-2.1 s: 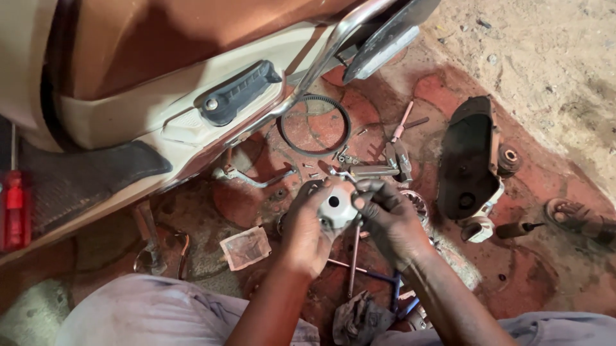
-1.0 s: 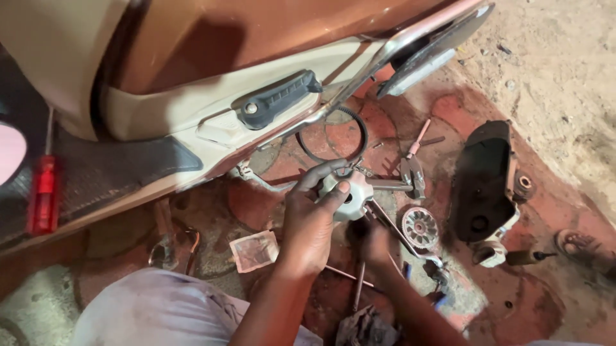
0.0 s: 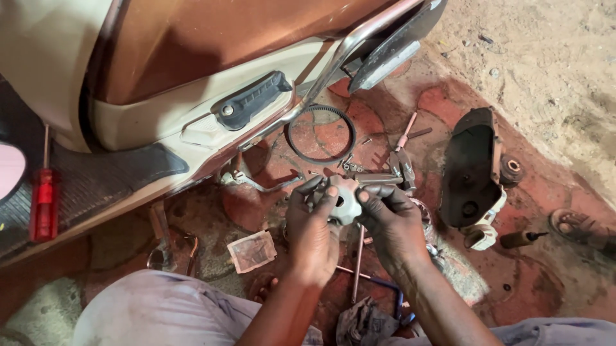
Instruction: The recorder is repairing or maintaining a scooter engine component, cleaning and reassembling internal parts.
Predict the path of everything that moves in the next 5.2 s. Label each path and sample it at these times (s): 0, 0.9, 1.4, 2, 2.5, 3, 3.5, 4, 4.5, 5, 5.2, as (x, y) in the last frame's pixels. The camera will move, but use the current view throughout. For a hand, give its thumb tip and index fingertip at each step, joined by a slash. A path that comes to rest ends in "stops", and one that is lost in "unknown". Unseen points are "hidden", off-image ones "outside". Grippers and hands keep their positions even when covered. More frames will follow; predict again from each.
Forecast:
silver variator ramp plate: (342, 201) (360, 207) (358, 204) (355, 212) (349, 217) (338, 206) (304, 186) (329, 198) (340, 209) (343, 208) (342, 203)
left hand: (334, 192)/(321, 181) (333, 204)/(341, 189) (336, 202)/(338, 185) (330, 187)/(351, 203) (333, 186)/(357, 199) (312, 178)/(339, 193) (267, 168)/(301, 172) (301, 177)/(321, 180) (318, 188)/(337, 196) (325, 185)/(346, 200) (312, 181)/(345, 190)
right hand: (365, 198)/(368, 192) (381, 191)/(374, 182) (384, 191)/(375, 186) (372, 198)/(367, 186) (343, 221)/(345, 201) (378, 199)/(379, 185) (357, 256)/(357, 250) (369, 207)/(367, 198) (367, 206)/(371, 189) (367, 213)/(367, 187) (366, 204)/(367, 181)

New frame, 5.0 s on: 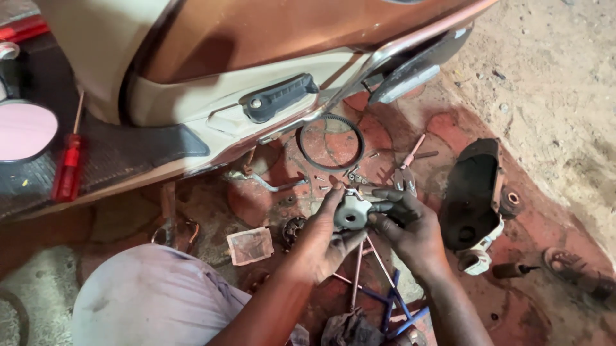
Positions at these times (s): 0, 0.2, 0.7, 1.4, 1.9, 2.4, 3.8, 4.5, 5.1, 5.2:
silver variator ramp plate: (350, 213) (350, 208) (356, 207) (348, 238) (353, 228) (360, 239) (411, 248) (409, 247) (432, 243) (429, 247)
round variator pulley with rollers: (295, 231) (295, 231) (295, 231) (295, 231) (295, 231) (295, 231) (295, 231) (304, 226) (385, 248) (383, 271)
left hand: (336, 189)/(353, 206) (324, 184)/(354, 196) (332, 186)/(367, 204) (333, 187)/(369, 209) (335, 192)/(360, 201) (337, 192)/(369, 209) (264, 208)/(260, 213) (279, 225)/(276, 223) (329, 214)/(359, 212) (332, 229)/(364, 228)
right hand: (373, 221)/(375, 197) (374, 212)/(377, 190) (347, 233)/(377, 186) (367, 274)/(348, 202) (367, 270)/(381, 200) (353, 271)/(360, 200) (399, 276)/(409, 215) (405, 279)/(410, 217) (425, 273)/(445, 215) (422, 277)/(440, 216)

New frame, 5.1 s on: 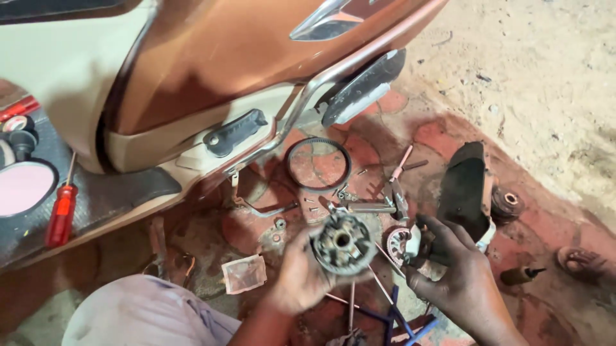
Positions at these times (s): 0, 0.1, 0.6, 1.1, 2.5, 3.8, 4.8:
silver variator ramp plate: (416, 244) (412, 248) (368, 281) (411, 253) (396, 257) (340, 276) (347, 265)
round variator pulley with rollers: (343, 244) (339, 263) (309, 281) (296, 266) (314, 251) (312, 273) (300, 270)
left hand: (319, 225)/(350, 221) (321, 238)/(354, 235) (305, 235)/(356, 248) (289, 217)/(359, 239) (308, 210)/(365, 241) (326, 220)/(367, 251) (311, 211)/(363, 238)
right hand: (412, 273)/(426, 216) (409, 277)/(420, 217) (373, 319)/(372, 247) (404, 284)/(416, 221) (400, 282)/(400, 219) (353, 312)/(325, 243) (365, 300)/(331, 229)

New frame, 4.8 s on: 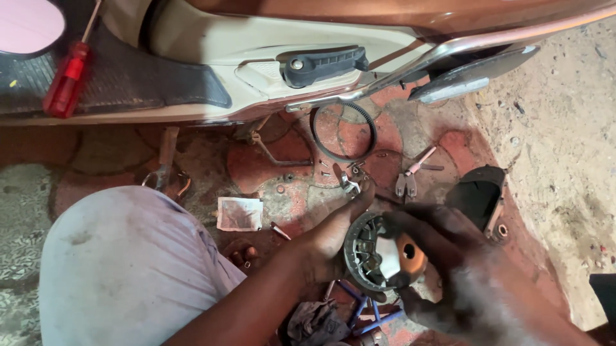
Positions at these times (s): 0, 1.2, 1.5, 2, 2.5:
silver variator ramp plate: (400, 255) (385, 253) (383, 256) (382, 245) (372, 252)
left hand: (366, 183)/(407, 228) (370, 188)/(408, 228) (373, 192)/(403, 221) (374, 194)/(400, 225) (392, 234)/(389, 230)
right hand: (408, 295)/(395, 211) (390, 298)/(380, 217) (391, 295)/(380, 219) (398, 276)/(385, 214) (408, 252)/(395, 245)

